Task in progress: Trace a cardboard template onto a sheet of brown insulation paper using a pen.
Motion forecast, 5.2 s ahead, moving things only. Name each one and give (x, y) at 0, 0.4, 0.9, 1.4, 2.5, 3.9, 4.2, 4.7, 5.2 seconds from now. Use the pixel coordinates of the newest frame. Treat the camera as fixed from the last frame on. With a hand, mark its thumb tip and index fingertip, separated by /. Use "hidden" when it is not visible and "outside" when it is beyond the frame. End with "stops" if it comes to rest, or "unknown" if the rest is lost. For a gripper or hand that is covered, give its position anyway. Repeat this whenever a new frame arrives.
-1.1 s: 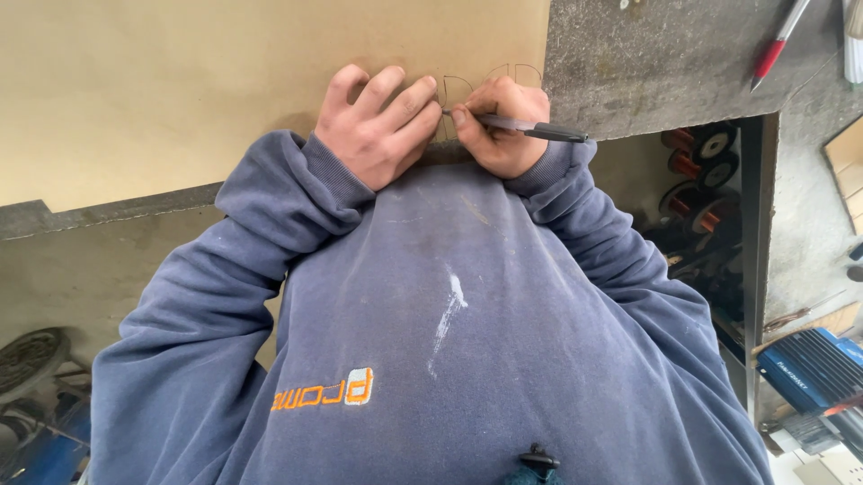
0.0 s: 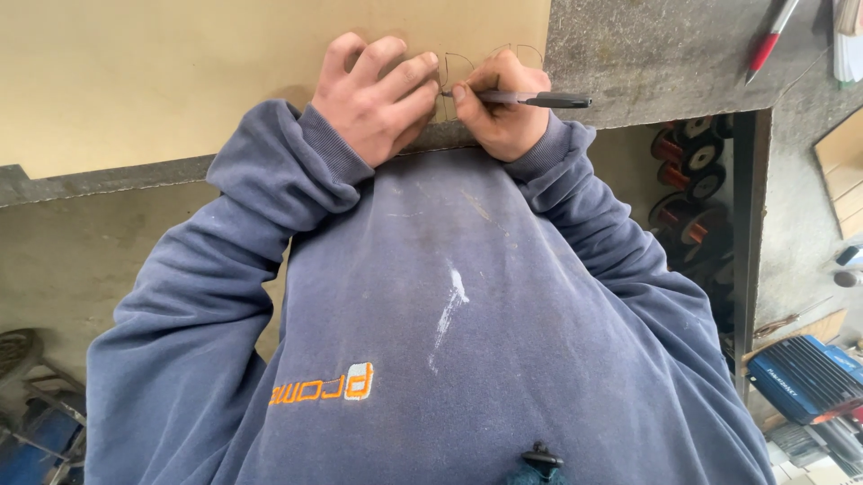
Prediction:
clear ballpoint pen with black cap: (520, 98) (515, 98) (512, 105) (511, 108) (521, 9) (483, 14) (485, 19) (545, 23) (496, 91)
left hand: (417, 104)/(425, 82) (417, 107)/(424, 83) (412, 112)/(426, 84) (414, 109)/(427, 83) (418, 93)/(419, 74) (416, 103)/(414, 89) (416, 100)/(415, 90) (417, 94)/(428, 70) (421, 98)/(426, 18)
right hand: (455, 87)/(478, 88) (450, 90)/(475, 92) (446, 102)/(471, 101) (447, 106)/(472, 104) (451, 12)/(475, 22) (426, 19)/(456, 26) (421, 22)/(450, 28) (463, 27)/(488, 31) (430, 72)/(450, 68)

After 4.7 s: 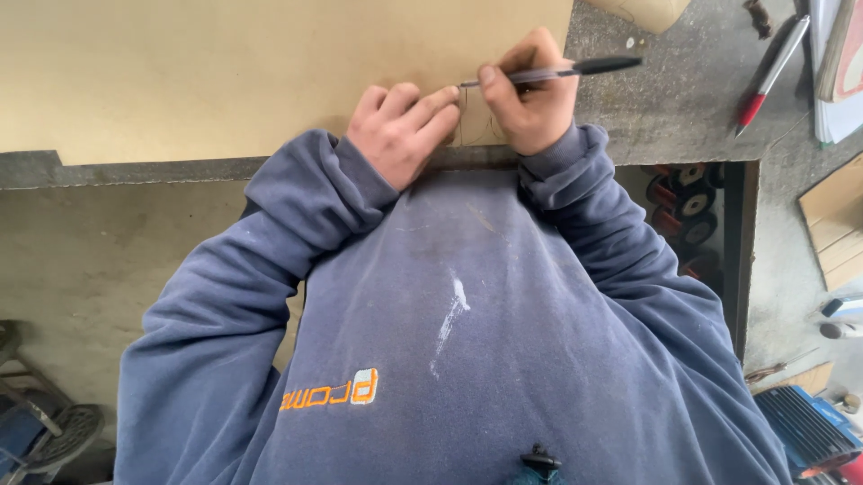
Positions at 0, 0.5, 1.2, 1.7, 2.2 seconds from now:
clear ballpoint pen with black cap: (553, 73) (507, 129) (506, 130) (509, 132) (508, 138)
left hand: (436, 130)/(447, 110) (438, 134)/(448, 66) (435, 129)/(447, 67) (438, 129)/(449, 96) (440, 120)/(454, 93)
right hand: (480, 74)/(501, 78) (448, 112)/(466, 108) (446, 113)/(467, 113) (447, 120)/(467, 120) (448, 125)/(467, 120)

